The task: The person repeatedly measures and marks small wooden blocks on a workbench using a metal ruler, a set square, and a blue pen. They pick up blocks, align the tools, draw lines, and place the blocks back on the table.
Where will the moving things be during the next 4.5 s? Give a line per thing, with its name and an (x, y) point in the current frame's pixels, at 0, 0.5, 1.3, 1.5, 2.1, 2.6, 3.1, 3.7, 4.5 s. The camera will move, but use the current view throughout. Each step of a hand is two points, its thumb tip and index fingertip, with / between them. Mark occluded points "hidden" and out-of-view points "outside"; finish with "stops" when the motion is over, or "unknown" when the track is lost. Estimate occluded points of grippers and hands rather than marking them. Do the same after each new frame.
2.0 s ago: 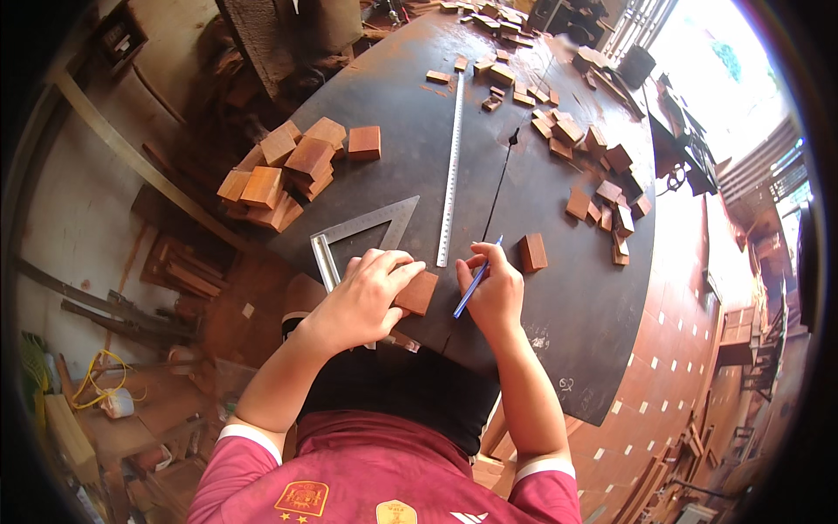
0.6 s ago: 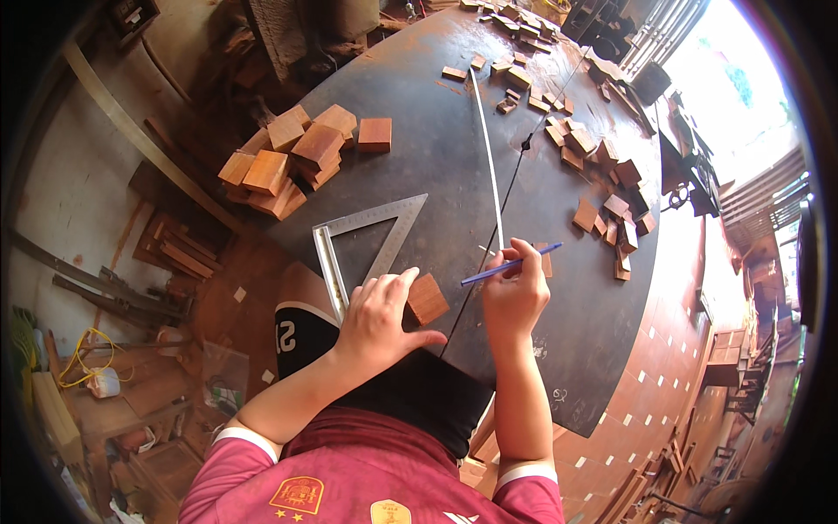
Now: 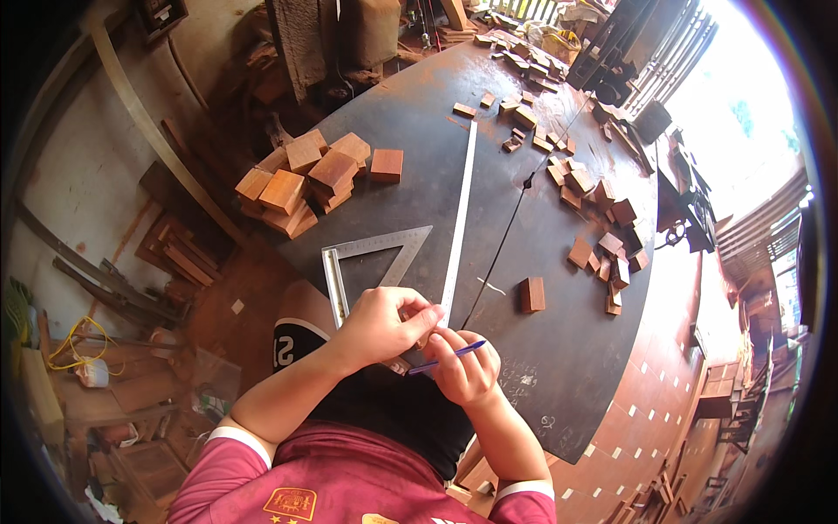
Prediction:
blue pen: (448, 356) (457, 336) (445, 330) (450, 336) (459, 351) (447, 353) (448, 351) (449, 346) (435, 330)
long metal ruler: (461, 217) (431, 199) (423, 215) (427, 214) (425, 219) (430, 220) (431, 219) (435, 215) (471, 197)
small wooden block: (419, 351) (419, 351) (418, 325) stops
left hand: (438, 312)/(430, 315) (381, 298)/(378, 302) (389, 320)/(389, 321) (389, 321)/(391, 325) (389, 321)/(391, 324) (392, 320)/(393, 324) (392, 320)/(392, 324) (388, 316)/(387, 318) (324, 302)/(312, 309)
right hand: (433, 345)/(436, 332) (411, 340)/(450, 308) (418, 344)/(428, 309) (420, 337)/(434, 309) (441, 334)/(437, 323) (415, 337)/(431, 341) (417, 337)/(430, 341) (416, 333)/(425, 334) (417, 347)/(419, 305)

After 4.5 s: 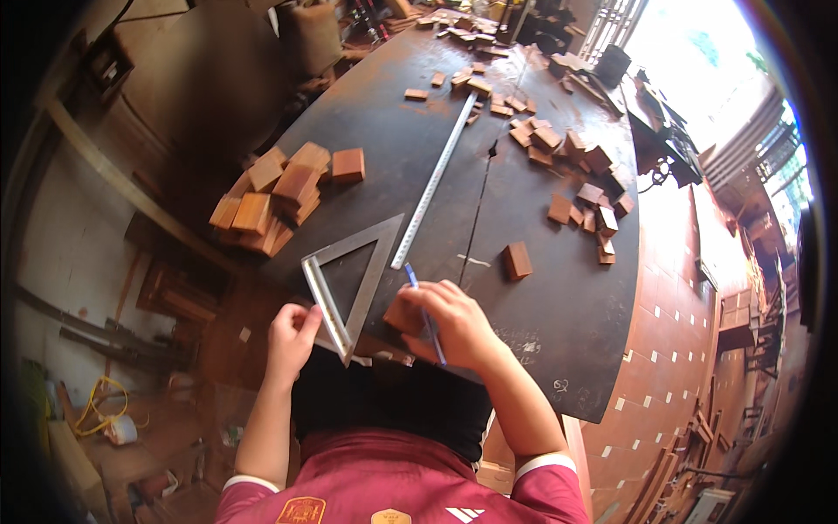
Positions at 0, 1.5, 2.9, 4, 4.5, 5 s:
blue pen: (426, 314) (461, 307) (463, 309) (458, 308) (461, 303) (466, 309)
metal set square: (351, 278) (365, 310) stops
left hand: (317, 310)/(308, 318) (357, 364)/(355, 361) (358, 341)/(360, 364) (365, 347)/(367, 371) (364, 344)/(364, 370) (361, 343)/(358, 370)
right hand: (412, 334)/(405, 293) (437, 295)/(439, 287) (429, 291)/(436, 294) (425, 292)/(432, 293) (432, 278)/(441, 278) (432, 290)/(439, 289)

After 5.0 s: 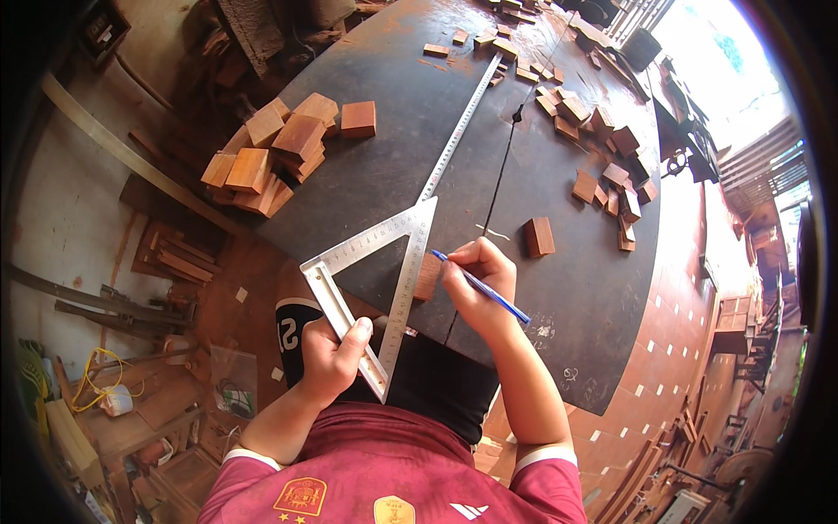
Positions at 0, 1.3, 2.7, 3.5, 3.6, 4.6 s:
blue pen: (481, 287) (500, 280) (478, 287) (498, 285) (498, 285) (483, 288)
metal set square: (375, 284) (332, 269) (330, 252) stops
small wooden block: (424, 276) (424, 276) (421, 285) (413, 311) (413, 311) (422, 286)
left hand: (363, 321)/(359, 349) (314, 295)/(314, 323) (422, 309)/(404, 269) (407, 287)/(401, 251) (410, 297)/(407, 258) (418, 313)/(413, 260)
right hand: (444, 263)/(451, 262) (458, 256)/(465, 262) (441, 274)/(448, 259) (483, 252)/(457, 242) (484, 252)/(459, 242) (444, 273)/(455, 278)

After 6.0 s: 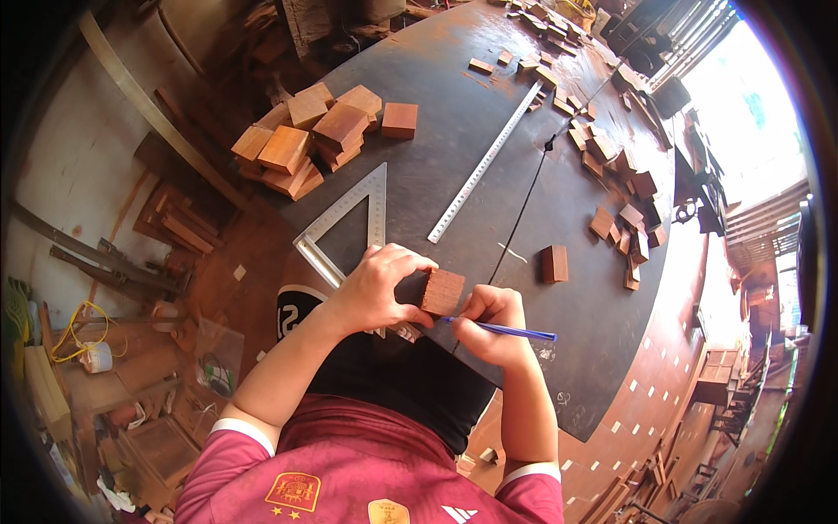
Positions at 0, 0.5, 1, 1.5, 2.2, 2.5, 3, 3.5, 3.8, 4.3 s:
blue pen: (498, 329) (540, 305) (534, 299) (490, 310) (467, 300) stops
long metal ruler: (486, 160) (486, 160) (486, 160) (494, 150) (491, 149) (484, 161) (457, 155) (460, 155) (468, 157) (470, 163)
small wooden block: (443, 293) (449, 278) (437, 297) (433, 296) (444, 271) (447, 271) (437, 278) stops
left hand: (429, 321)/(433, 269) (435, 317)/(444, 269) (437, 229)/(420, 198) (428, 224)/(415, 220) (414, 220)/(406, 218) (409, 241)/(411, 239) (406, 273)/(407, 273) (403, 272)/(406, 271) (408, 277)/(411, 274) (413, 273)/(414, 271)
right hand: (456, 320)/(478, 326) (509, 273)/(518, 279) (505, 264)/(511, 267) (452, 284)/(479, 274) (445, 294)/(467, 265) (450, 293)/(472, 259) (442, 300)/(461, 266) stops

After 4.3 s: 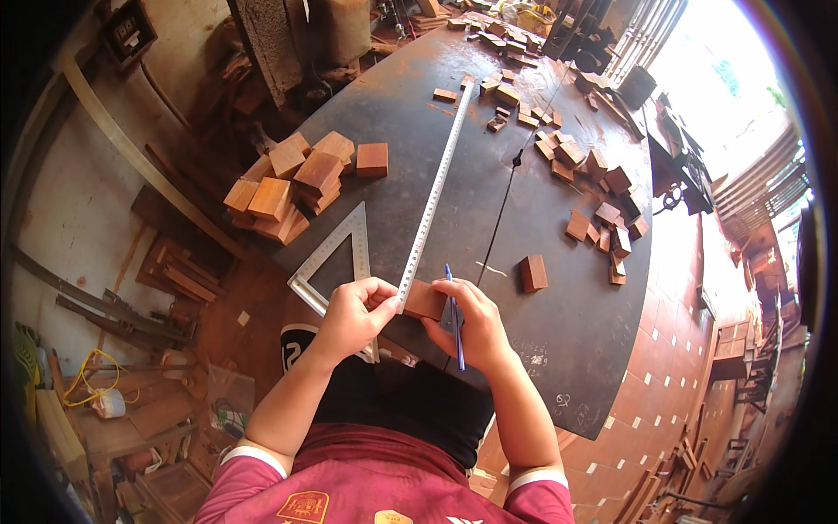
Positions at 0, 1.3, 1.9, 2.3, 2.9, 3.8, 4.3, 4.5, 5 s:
blue pen: (454, 317) (461, 299) (458, 300) (460, 301) (460, 300) (475, 300) (448, 307) stops
metal set square: (342, 276) (342, 276) (342, 276) (342, 276) (342, 276) (342, 276) (342, 276) (342, 284) (349, 293)
left hand: (398, 300)/(399, 298) (400, 296)/(400, 298) (400, 296)/(400, 298) (399, 297)/(400, 297) (400, 298)/(400, 298) (403, 278)/(398, 272) (301, 318)/(301, 329) (315, 306)/(329, 314) (328, 328)/(337, 326)
right hand: (429, 320)/(439, 284) (428, 296)/(425, 290) (424, 297)/(422, 292) (426, 297)/(423, 293) (424, 298)/(423, 291) (435, 290)/(434, 280) (419, 325)/(432, 273) stops

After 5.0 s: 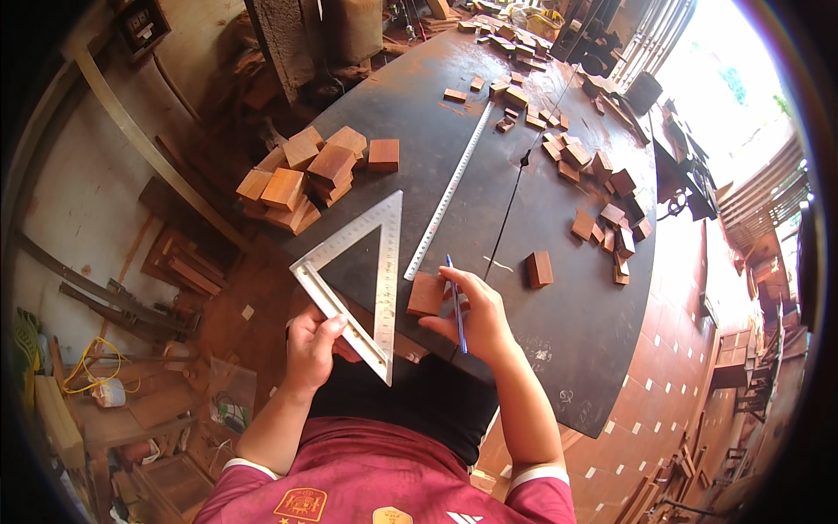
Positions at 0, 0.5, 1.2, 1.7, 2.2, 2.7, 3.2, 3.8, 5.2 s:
blue pen: (457, 304) (480, 306) (478, 296) (476, 297) (476, 302) (475, 308) (498, 304) (452, 305) (470, 298)
metal set square: (359, 280) (384, 286) (390, 288) (391, 288) (392, 288) (392, 287) (383, 287) (351, 272) (351, 263)
small wooden block: (427, 295) (428, 296) (428, 296) (428, 296) (428, 296) (428, 296) (428, 296) (430, 288) (452, 283)
left hand: (336, 316)/(344, 315) (360, 318)/(365, 315) (368, 324)/(371, 325) (368, 324)/(371, 321) (368, 322)/(372, 321) (369, 321)/(372, 320) (354, 318)/(360, 311) (323, 290)/(326, 298) (403, 273)/(395, 264)
right hand: (423, 319)/(440, 267) (458, 285)/(459, 277) (446, 283)/(448, 280) (444, 282)/(448, 278) unknown

